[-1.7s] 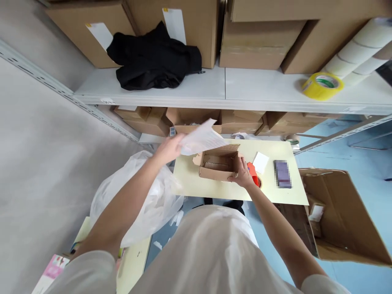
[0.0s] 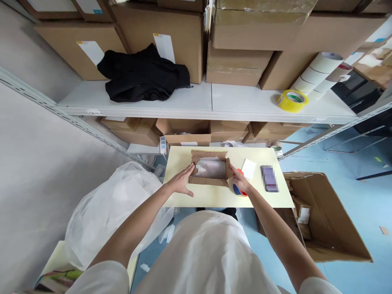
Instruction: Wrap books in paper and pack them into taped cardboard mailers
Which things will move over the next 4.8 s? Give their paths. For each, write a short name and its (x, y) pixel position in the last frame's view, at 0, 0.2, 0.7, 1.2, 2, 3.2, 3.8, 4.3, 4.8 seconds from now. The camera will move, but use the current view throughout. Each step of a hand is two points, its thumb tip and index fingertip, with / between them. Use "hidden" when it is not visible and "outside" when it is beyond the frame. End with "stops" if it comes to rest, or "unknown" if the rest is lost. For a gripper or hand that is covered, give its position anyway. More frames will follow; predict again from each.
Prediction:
small cardboard mailer box: (209, 169) (209, 169) (210, 171) (209, 172) (212, 177) (214, 184) stops
blue and orange tape dispenser: (238, 186) (238, 186) (238, 186) (238, 186) (239, 182) (226, 175) (228, 174) (222, 175) (227, 178)
left hand: (192, 195)/(193, 166) (193, 185)/(196, 168) (192, 176)/(187, 165) (194, 178)/(193, 166) (203, 189)/(205, 175) (209, 173)/(212, 174) (207, 171)/(210, 175) (203, 174)/(204, 180) (184, 181)/(184, 185)
right hand: (233, 181)/(229, 164) (231, 187)/(221, 172) (225, 175)/(230, 159) (221, 178)/(221, 166) (242, 191)/(241, 186) (232, 166)/(239, 173) (233, 166)/(238, 174) (228, 165)/(237, 174) (234, 170)/(242, 179)

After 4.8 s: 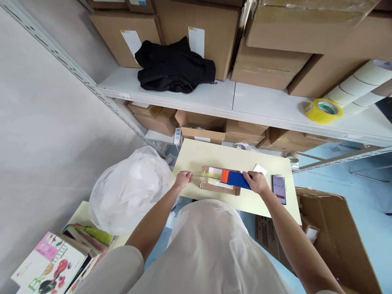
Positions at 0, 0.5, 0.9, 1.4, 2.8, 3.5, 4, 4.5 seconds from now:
small cardboard mailer box: (219, 182) (219, 181) (221, 183) (221, 180) (213, 177) (213, 177) (221, 174) (221, 175)
blue and orange tape dispenser: (236, 179) (236, 178) (236, 179) hidden (251, 182) (251, 186) (257, 185) (260, 186)
left hand: (192, 173)/(193, 177) (204, 175)/(206, 177) (212, 198)/(214, 167) (210, 190)/(215, 167) (233, 200)/(237, 182) (241, 200)/(240, 175) (246, 190)/(241, 166) (206, 176)/(205, 171)

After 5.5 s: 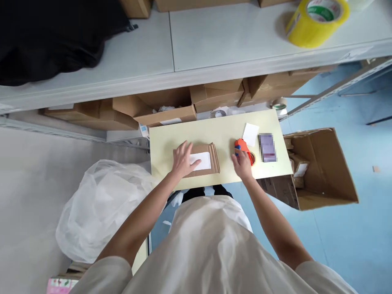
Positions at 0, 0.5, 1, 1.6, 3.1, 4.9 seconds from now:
small cardboard mailer box: (200, 160) (201, 159) (208, 160) (208, 160) (205, 149) (194, 147)
blue and orange tape dispenser: (244, 152) (243, 154) (241, 161) (240, 171) (223, 150) (221, 151)
left hand: (199, 161)/(192, 144) (213, 173)/(216, 148) (238, 143)/(231, 144) (223, 149)/(217, 148) (209, 143)/(209, 135) (204, 151)/(202, 134)
right hand: (232, 155)/(233, 150) (239, 161)/(240, 159) (249, 165)/(246, 167) (244, 165)/(240, 175) (230, 145)/(223, 150) (224, 160)/(223, 145)

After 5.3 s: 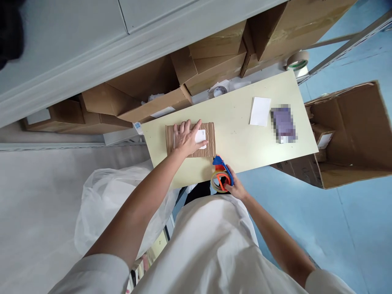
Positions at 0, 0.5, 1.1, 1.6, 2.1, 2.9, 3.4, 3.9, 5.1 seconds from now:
small cardboard mailer box: (192, 140) (194, 141) (195, 141) (192, 141) (190, 139) (190, 139) (188, 141) (195, 156) (199, 155)
blue and orange tape dispenser: (222, 175) (219, 126) (229, 164) (226, 141) (224, 134) (238, 152) (248, 150) (247, 24) outside
left hand: (206, 140)/(200, 121) (201, 138)/(185, 118) (203, 135)/(194, 116) (190, 140)/(169, 128) (201, 139)/(192, 120) (204, 139)/(199, 121) (202, 139)/(197, 121) (190, 152)/(177, 138) (179, 145)/(175, 137)
right hand: (226, 187)/(228, 166) (225, 135)/(221, 118) (235, 174)/(232, 153) (230, 153)/(228, 134) (231, 145)/(225, 127) (247, 153)/(232, 145) (254, 153)/(241, 139) (266, 93)/outside unknown

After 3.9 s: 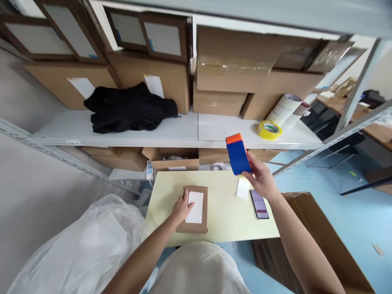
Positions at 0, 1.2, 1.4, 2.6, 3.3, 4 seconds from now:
small cardboard mailer box: (194, 209) (196, 210) (197, 210) (207, 200) stops
blue and orange tape dispenser: (238, 154) (230, 126) stops
white adhesive label: (243, 189) (243, 189) (243, 189) (243, 189) (242, 189) (237, 174)
left hand: (192, 203)/(186, 189) (185, 195)/(184, 188) (185, 196)/(183, 191) (196, 200)/(192, 189) (238, 202)/(237, 198) (235, 172)/(233, 169)

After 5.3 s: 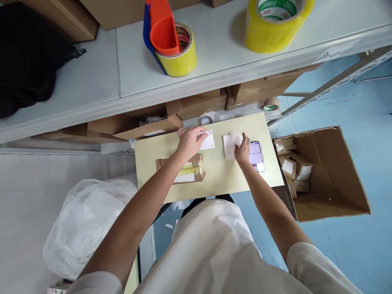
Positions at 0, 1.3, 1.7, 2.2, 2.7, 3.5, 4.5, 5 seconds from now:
white adhesive label: (206, 140) (94, 259) (77, 246) (87, 239) (138, 215) (173, 199) (155, 219) (175, 205)
left hand: (206, 134)/(206, 134) (100, 255)/(118, 240) (104, 249)/(118, 244) (121, 247)/(120, 254) (127, 207)/(126, 212) unknown
right hand: (237, 145)/(241, 135) (127, 245)/(113, 244) (123, 248)/(110, 243) (124, 250)/(123, 244) (159, 218)/(166, 215) (182, 203)/(189, 200) (192, 203)/(200, 184) (193, 197)/(199, 197)

